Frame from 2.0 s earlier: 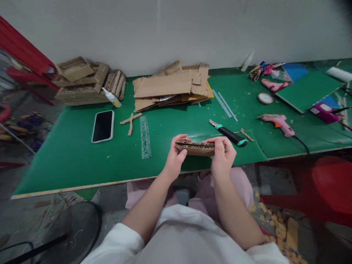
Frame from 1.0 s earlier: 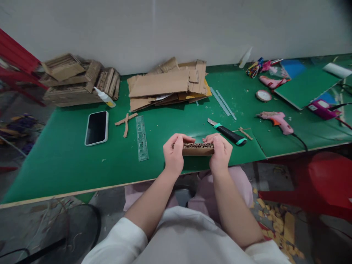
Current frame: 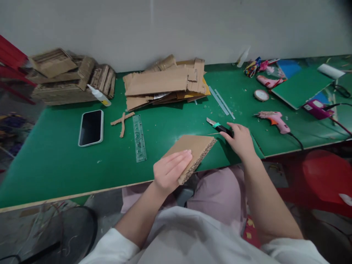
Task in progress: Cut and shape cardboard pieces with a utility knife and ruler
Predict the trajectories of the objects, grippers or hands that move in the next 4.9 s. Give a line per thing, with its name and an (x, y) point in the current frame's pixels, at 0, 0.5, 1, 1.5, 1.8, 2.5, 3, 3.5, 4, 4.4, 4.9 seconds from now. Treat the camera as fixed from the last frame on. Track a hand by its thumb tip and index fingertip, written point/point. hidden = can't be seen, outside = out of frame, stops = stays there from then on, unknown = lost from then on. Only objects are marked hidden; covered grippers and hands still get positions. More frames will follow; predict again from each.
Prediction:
stack of cardboard squares: (191, 153) (181, 153) (182, 156) (182, 159) (181, 157) (183, 156) (181, 154) (181, 157) (180, 159) (181, 156) (179, 160)
black and teal utility knife: (223, 129) (218, 159) (211, 168) (208, 165) (207, 163) (213, 167) (229, 140) (231, 139) stops
left hand: (189, 169)/(195, 158) (179, 160)/(178, 152) (180, 165)/(178, 157) (180, 165)/(179, 157) (179, 164)/(177, 156) (180, 163)/(179, 156) (179, 162)/(177, 155) (181, 164)/(179, 157) stops
right hand: (222, 132)/(226, 123) (221, 169)/(216, 148) (218, 180)/(209, 159) (217, 178)/(207, 157) (216, 176)/(207, 156) (220, 179)/(213, 159) (231, 147)/(232, 136) (195, 154)/(190, 153) (191, 151)/(194, 155) (200, 144)/(194, 147) (195, 150)/(182, 148)

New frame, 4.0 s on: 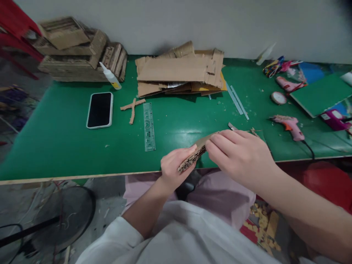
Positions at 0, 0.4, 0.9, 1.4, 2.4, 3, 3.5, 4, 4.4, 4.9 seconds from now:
stack of cardboard squares: (196, 153) (198, 150) (196, 154) (196, 153) (200, 168) (205, 173) (199, 168) (201, 161) (206, 168) (207, 172)
left hand: (194, 158)/(197, 150) (193, 158)/(196, 150) (194, 160)/(197, 152) (196, 157)/(197, 149) (199, 174)/(201, 165) (198, 181)/(212, 170) (201, 172)/(209, 162) (205, 164)/(209, 159) (209, 171)/(216, 164) (208, 175)/(220, 167)
right hand: (213, 146)/(213, 150) (222, 140)/(216, 142) (216, 145)/(203, 142) (222, 153)/(204, 144) (228, 163)/(222, 168) (233, 166)/(219, 168) (232, 170)/(225, 164) (228, 162)/(222, 158) (236, 170)/(231, 165) (238, 174)/(237, 172)

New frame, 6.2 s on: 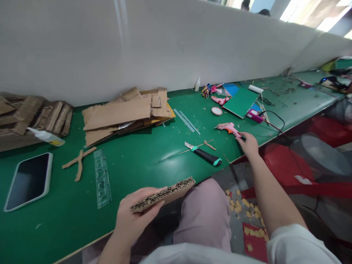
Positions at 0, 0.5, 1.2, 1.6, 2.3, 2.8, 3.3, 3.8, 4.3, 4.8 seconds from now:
stack of cardboard squares: (165, 195) (161, 192) (151, 188) (149, 182) (159, 171) (156, 171) (140, 178) (132, 182) stops
square cardboard piece: hidden hidden hidden hidden hidden hidden (181, 151) (165, 159) (148, 172) (148, 172)
left hand: (159, 199)/(163, 193) (158, 193)/(159, 188) (160, 190)/(160, 179) (161, 194)/(169, 182) (140, 178)/(137, 168) (145, 178)/(140, 170) (130, 175)/(132, 169) (121, 178)/(113, 167) (127, 184)/(120, 170) (128, 180)/(117, 171)
right hand: (238, 137)/(239, 133) (232, 138)/(234, 133) (172, 175)/(167, 173) (190, 162)/(191, 153) (181, 166)/(183, 157) (176, 169)/(178, 162) (195, 159)/(191, 155) (180, 164)/(181, 155) (167, 172)/(167, 163) (164, 174)/(164, 164)

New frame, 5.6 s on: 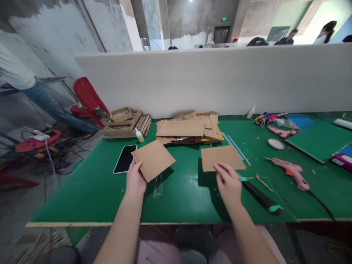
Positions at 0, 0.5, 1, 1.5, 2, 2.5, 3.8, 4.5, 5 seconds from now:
stack of cardboard squares: (153, 159) (155, 149) (162, 152) (163, 156) (161, 131) hidden hidden hidden hidden
square cardboard piece: (222, 158) (209, 170) stops
long rectangular cardboard sheet: (180, 128) (180, 128) (183, 128) (229, 115) (206, 123) (171, 137) (165, 141) (167, 141) (169, 143)
left hand: (143, 161)/(142, 157) (152, 155)/(147, 151) (157, 156)/(153, 153) (154, 156)/(151, 155) (157, 133)/(151, 130) (175, 148)/(173, 146) (159, 146)/(160, 146) (162, 146)/(163, 145) (163, 147)/(164, 146)
right hand: (219, 174)/(214, 168) (211, 151)/(208, 151) (199, 131)/(200, 133) (229, 145)/(231, 148) (215, 146)/(216, 146) (191, 161)/(190, 157) (216, 129)/(219, 128) (212, 124)/(215, 123) (201, 131)/(212, 119)

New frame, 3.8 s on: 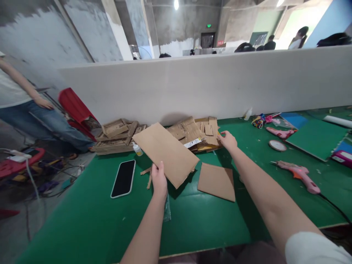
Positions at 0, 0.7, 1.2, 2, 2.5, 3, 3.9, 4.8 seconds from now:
long rectangular cardboard sheet: (166, 153) (169, 154) (171, 155) (172, 155) (166, 141) (171, 139) stops
slotted cardboard offcut: (209, 132) (207, 132) (206, 130) (218, 127) (241, 137) (233, 184) hidden (257, 170)
small cardboard strip: hidden hidden hidden (219, 119) (233, 127) (213, 154) (193, 158) (184, 133)
left hand: (162, 161)/(162, 160) (165, 161)/(165, 159) (166, 161)/(167, 159) (167, 161)/(167, 160) (165, 145)/(165, 149) (194, 161)/(191, 157) (195, 160)/(189, 158) (201, 143)/(195, 140)
right hand: (218, 136)/(220, 134) (213, 130)/(215, 129) (203, 138)/(212, 125) (220, 122)/(222, 125) (242, 137)/(248, 141) (228, 166)/(230, 167) unknown

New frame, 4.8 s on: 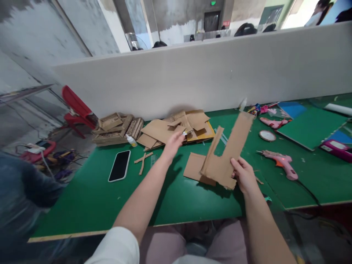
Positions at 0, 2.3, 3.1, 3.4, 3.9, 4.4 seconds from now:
square cardboard piece: (195, 167) (195, 167) (195, 167) (199, 171) (199, 169) (198, 174)
slotted cardboard offcut: (228, 158) (197, 211) (251, 197) (257, 197) (254, 194) (250, 197)
left hand: (184, 134)/(181, 131) (191, 212)/(189, 207) (209, 195)/(204, 179) (211, 183)/(208, 169) (218, 183)/(210, 164) (212, 192)/(205, 172)

